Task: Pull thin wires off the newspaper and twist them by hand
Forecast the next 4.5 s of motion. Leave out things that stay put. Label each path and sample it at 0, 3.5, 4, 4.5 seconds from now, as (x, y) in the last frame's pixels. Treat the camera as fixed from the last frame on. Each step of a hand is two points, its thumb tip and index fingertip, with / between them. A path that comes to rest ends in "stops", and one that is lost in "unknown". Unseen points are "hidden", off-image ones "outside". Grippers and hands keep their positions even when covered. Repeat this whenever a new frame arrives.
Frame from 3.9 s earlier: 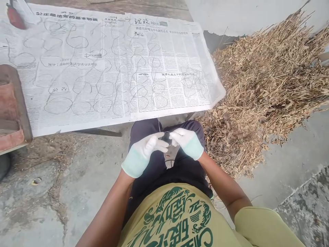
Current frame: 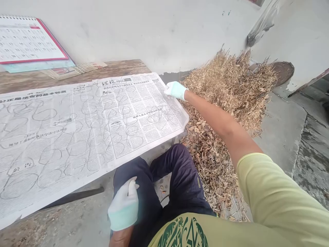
left hand: (132, 184)/(134, 179) (174, 105)/(174, 105) (171, 108)/(172, 111) (168, 106)/(164, 107)

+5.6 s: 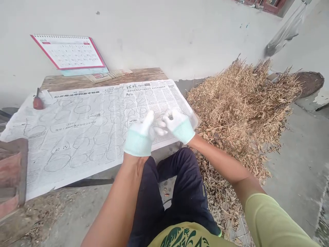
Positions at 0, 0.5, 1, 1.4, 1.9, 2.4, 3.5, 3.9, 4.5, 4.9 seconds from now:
thin metal wire: (160, 123) (146, 147) (143, 164) (144, 166) (142, 169) (147, 172) (154, 162) (155, 163) (153, 163) (152, 165)
left hand: (155, 111)/(161, 120) (137, 142)/(140, 142) (129, 151)/(126, 156) (128, 153)/(130, 155) (126, 155)/(127, 157) (132, 155)/(134, 157) (145, 160)/(146, 155) (152, 161)/(149, 155) (147, 158)/(144, 150) (147, 160)/(142, 150)
right hand: (164, 117)/(166, 120) (153, 133)/(153, 134) (155, 146)/(163, 156) (157, 148)/(164, 159) (160, 146)/(163, 158) (159, 154)/(156, 159) (156, 150)/(150, 151) (157, 150)/(153, 156) (155, 154)/(149, 154) (153, 155)/(148, 158)

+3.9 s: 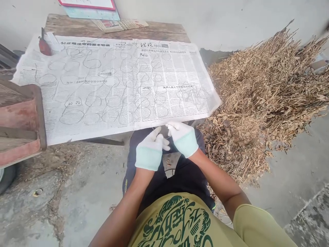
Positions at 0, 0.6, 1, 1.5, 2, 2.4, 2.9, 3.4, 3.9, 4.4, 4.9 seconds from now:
thin metal wire: (166, 137) (164, 137) (163, 138) (162, 141) (160, 145) (160, 149) (163, 154) (163, 156) (157, 174) (152, 171) (157, 148)
left hand: (163, 135)/(160, 128) (159, 130)/(155, 122) (158, 132)/(153, 122) (159, 133)/(159, 140) (156, 137)/(155, 145) (155, 139)/(152, 148) (157, 143)/(155, 152) (158, 145)/(152, 155) (157, 166)/(145, 176) (152, 164)/(145, 175) (154, 142)/(154, 152)
right hand: (170, 125)/(165, 130) (168, 128)/(162, 128) (166, 129)/(160, 130) (165, 132)/(160, 135) (170, 136)/(162, 136) (166, 135)/(160, 136) (164, 137)/(161, 136) (172, 145)/(170, 146) (171, 149)/(173, 154) (168, 150)/(174, 156) (161, 145)/(158, 149)

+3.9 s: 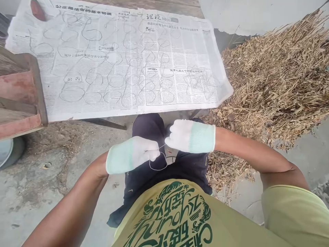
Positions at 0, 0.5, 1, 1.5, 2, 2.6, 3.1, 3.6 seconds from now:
thin metal wire: (159, 161) (155, 157) (161, 135) (163, 131) (163, 129) (167, 136) (172, 135) (175, 150)
left hand: (159, 153)/(147, 161) (154, 150)/(147, 160) (157, 129)/(157, 139) (161, 134)/(156, 143) (163, 130)/(164, 138) (165, 130)/(167, 131) (169, 134)/(169, 141) (175, 142)/(169, 154)
right hand: (174, 137)/(176, 142) (172, 138)/(177, 144) (165, 132)/(161, 136) (166, 129)/(164, 137) (169, 128)/(165, 134) (169, 131)/(173, 140) (170, 128)/(166, 129) (168, 130)/(168, 137)

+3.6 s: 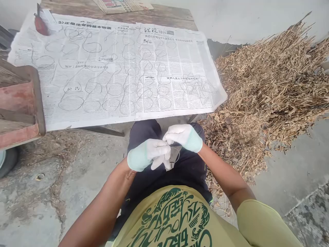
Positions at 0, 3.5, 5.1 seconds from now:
left hand: (173, 147)/(167, 159) (175, 155)/(179, 152) (171, 159)/(175, 156)
right hand: (166, 135)/(166, 142) (189, 59)/(193, 62) unknown

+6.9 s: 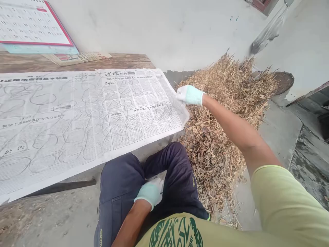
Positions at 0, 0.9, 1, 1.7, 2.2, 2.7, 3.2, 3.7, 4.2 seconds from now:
thin metal wire: hidden (162, 117) (159, 121) (137, 166) (138, 169) (130, 175) (132, 179) (138, 172) (140, 166)

